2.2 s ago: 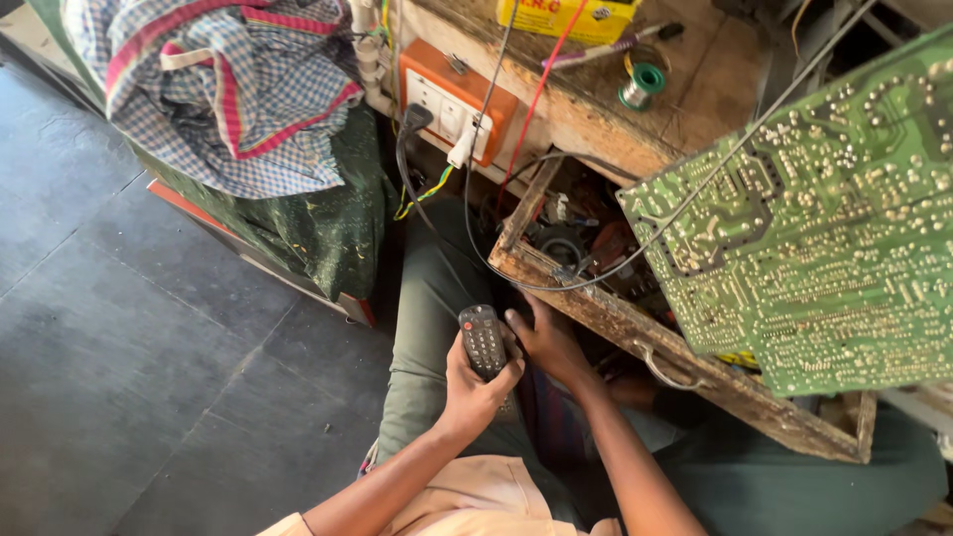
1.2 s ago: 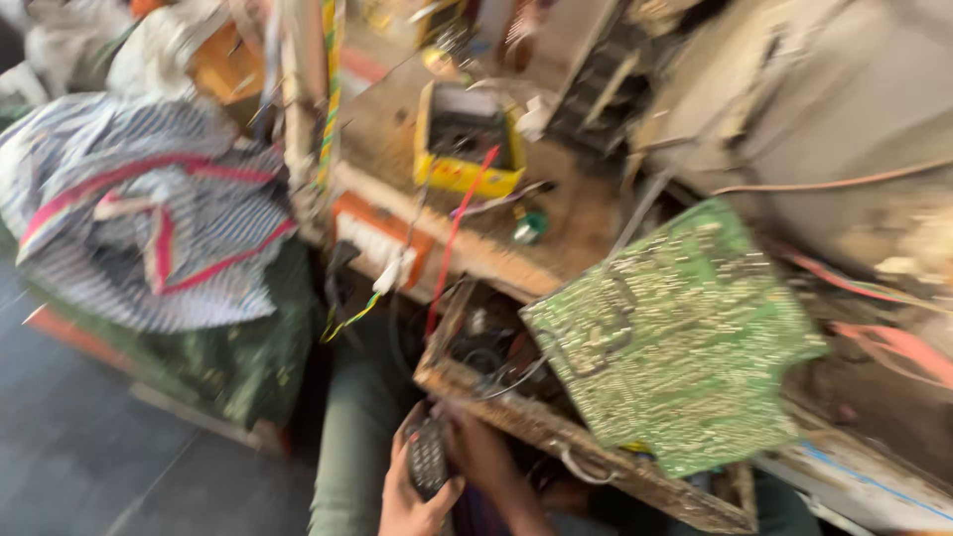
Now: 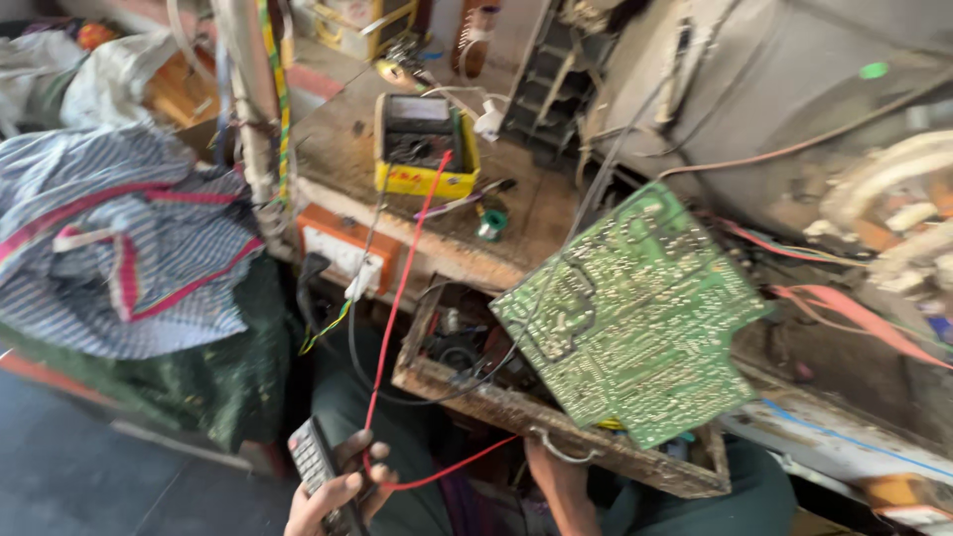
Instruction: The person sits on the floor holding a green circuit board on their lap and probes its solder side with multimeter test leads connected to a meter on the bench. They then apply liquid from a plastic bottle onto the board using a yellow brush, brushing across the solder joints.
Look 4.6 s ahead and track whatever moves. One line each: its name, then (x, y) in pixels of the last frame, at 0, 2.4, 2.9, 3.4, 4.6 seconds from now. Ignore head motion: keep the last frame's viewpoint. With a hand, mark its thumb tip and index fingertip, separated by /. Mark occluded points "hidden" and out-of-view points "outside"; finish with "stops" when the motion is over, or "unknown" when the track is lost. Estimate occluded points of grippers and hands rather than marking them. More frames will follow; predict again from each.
black remote control: (323, 476) (384, 160) outside (420, 530) outside
red test probe with lead: (499, 444) hidden (678, 493) (694, 485) (676, 460)
left hand: (346, 480)/(360, 439) (431, 173)/(407, 162) outside outside/(446, 517) outside/(443, 523)

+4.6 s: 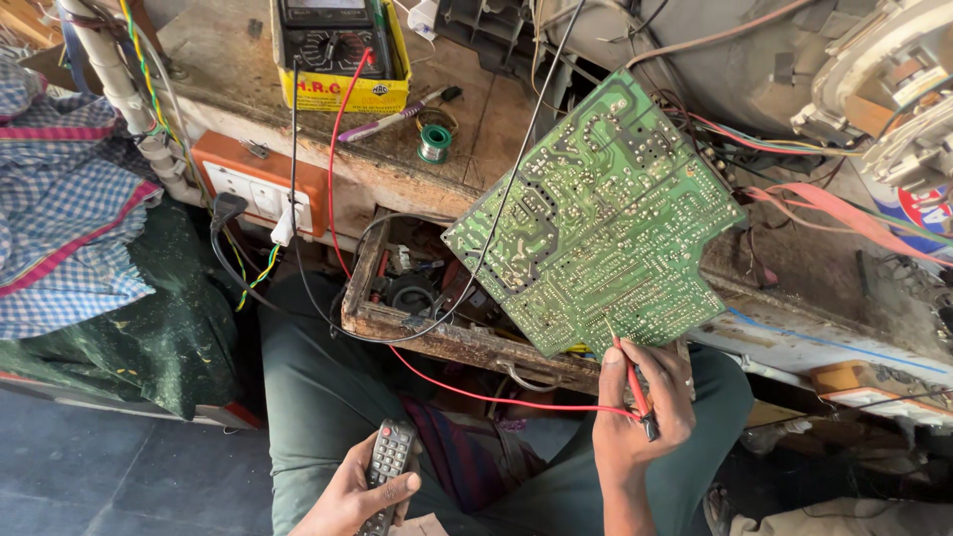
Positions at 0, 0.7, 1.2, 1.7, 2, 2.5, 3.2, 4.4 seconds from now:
black remote control: (386, 473) (393, 451) (393, 448) (394, 449) (388, 463) (384, 466) (389, 454) (383, 465)
left hand: (417, 479)/(413, 455) (419, 471)/(420, 435) (418, 470)/(418, 444) (417, 466)/(421, 430) (418, 473)/(416, 447) (415, 471)/(413, 441) (416, 468)/(417, 438) (414, 476)/(412, 447)

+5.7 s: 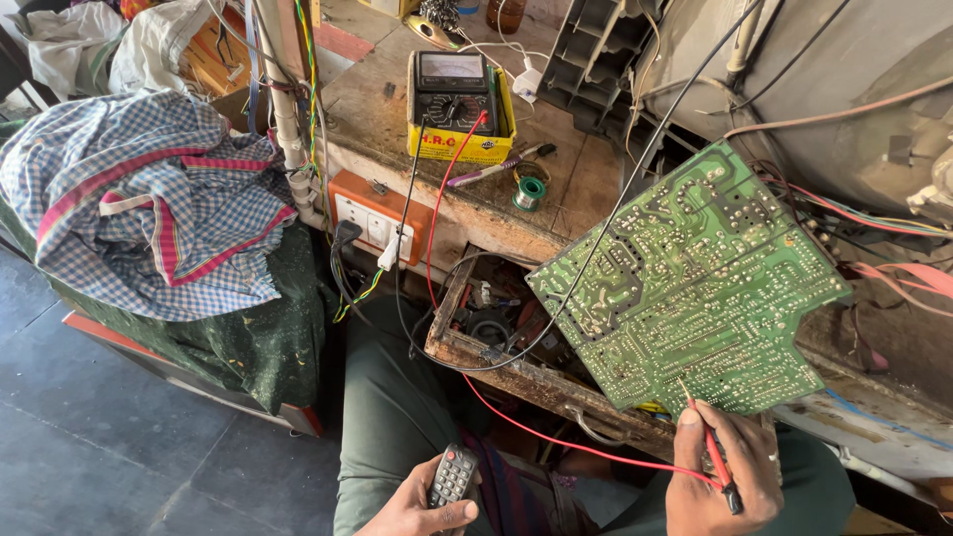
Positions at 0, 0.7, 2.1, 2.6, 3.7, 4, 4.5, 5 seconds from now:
black remote control: (450, 485) (445, 497) (450, 485) (449, 466) (447, 490) (444, 495) (450, 490) (450, 483)
left hand: (477, 502)/(477, 477) (475, 511)/(471, 485) (473, 507)/(475, 479) (481, 494)/(474, 450) (471, 509)/(473, 483) (471, 510)/(470, 483) (475, 511)/(474, 485) (473, 502)/(479, 471)

